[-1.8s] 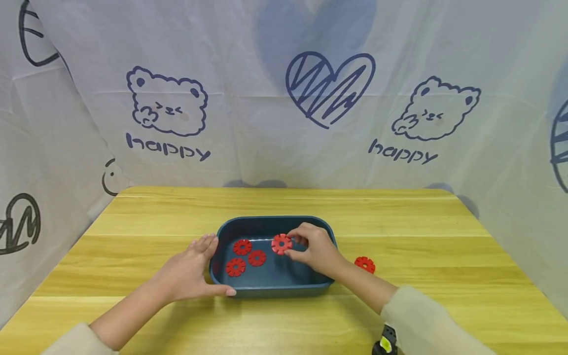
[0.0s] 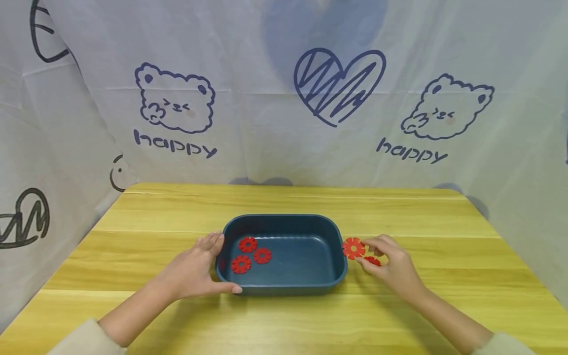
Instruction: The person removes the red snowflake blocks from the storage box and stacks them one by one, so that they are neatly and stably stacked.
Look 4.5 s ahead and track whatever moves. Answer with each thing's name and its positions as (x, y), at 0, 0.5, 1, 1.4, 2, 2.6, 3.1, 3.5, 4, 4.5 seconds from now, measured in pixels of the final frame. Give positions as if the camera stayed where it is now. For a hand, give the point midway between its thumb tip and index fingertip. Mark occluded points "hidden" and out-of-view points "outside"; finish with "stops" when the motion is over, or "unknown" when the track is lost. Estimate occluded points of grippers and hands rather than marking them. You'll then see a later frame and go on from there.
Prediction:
red snowflake block: (353, 248) (369, 259) (372, 264) stops
right hand: (352, 249) (369, 259) (372, 263) (371, 264) (371, 263) (371, 263) (371, 262) (369, 245) (346, 227) (326, 219)

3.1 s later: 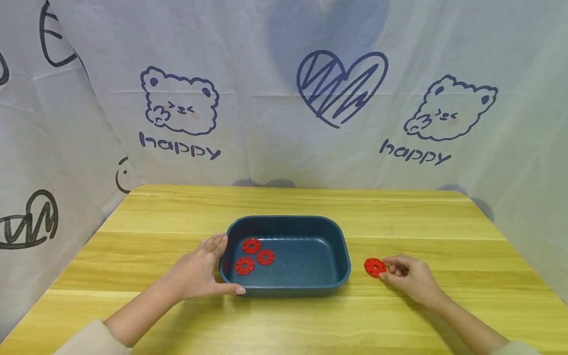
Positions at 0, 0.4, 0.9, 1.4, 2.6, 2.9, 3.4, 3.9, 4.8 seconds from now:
right hand: (374, 263) (372, 246) (349, 228) (329, 220) (274, 231) (266, 236) (268, 250) (269, 254) (271, 254)

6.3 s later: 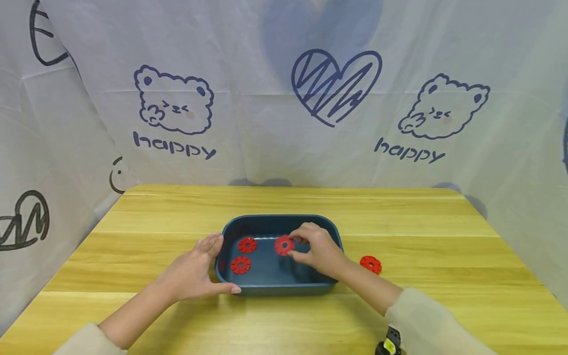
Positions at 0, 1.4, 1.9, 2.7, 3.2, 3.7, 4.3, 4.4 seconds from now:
red snowflake block: (284, 246) (329, 243) (348, 242) (370, 256) (371, 262) stops
right hand: (286, 244) (329, 243) (347, 243) (368, 255) (371, 262) stops

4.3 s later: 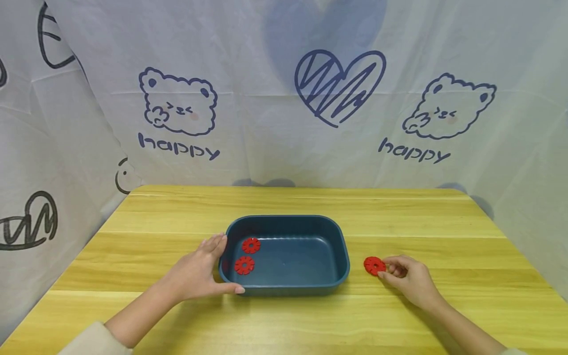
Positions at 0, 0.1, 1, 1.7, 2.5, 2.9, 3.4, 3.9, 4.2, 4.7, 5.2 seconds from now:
right hand: (373, 263) (373, 263) (365, 248) (332, 236) (296, 232) (279, 233) (262, 235) (250, 245) (249, 254) (249, 263) (249, 262)

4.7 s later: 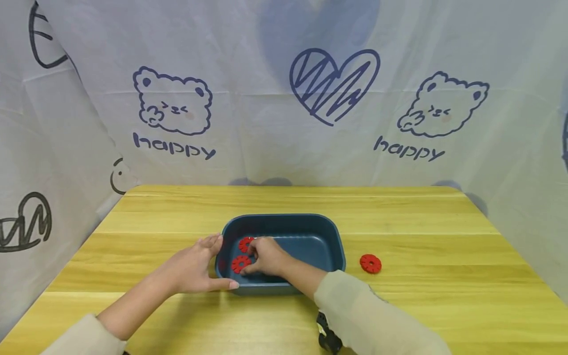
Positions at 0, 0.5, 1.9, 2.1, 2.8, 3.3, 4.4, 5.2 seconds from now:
red snowflake block: (241, 264) (242, 264) (247, 264) (253, 261) (265, 254) (274, 249) (312, 242) (341, 242)
right hand: (245, 262) (246, 261) (250, 259) (256, 255) (268, 250) (276, 246) (315, 243) (341, 243)

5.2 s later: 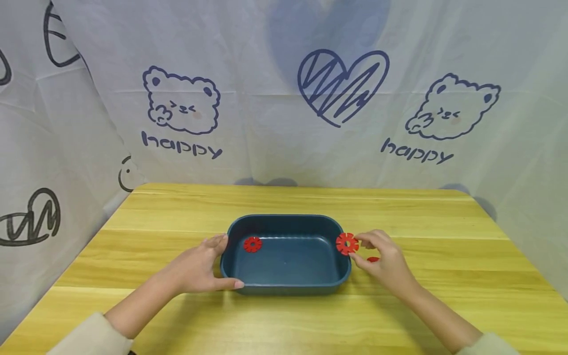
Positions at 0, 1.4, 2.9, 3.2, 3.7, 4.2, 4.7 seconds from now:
red snowflake block: (347, 244) (377, 260) (376, 265) stops
right hand: (347, 245) (376, 261) (375, 264) (375, 264) (375, 264) (376, 256) (355, 224)

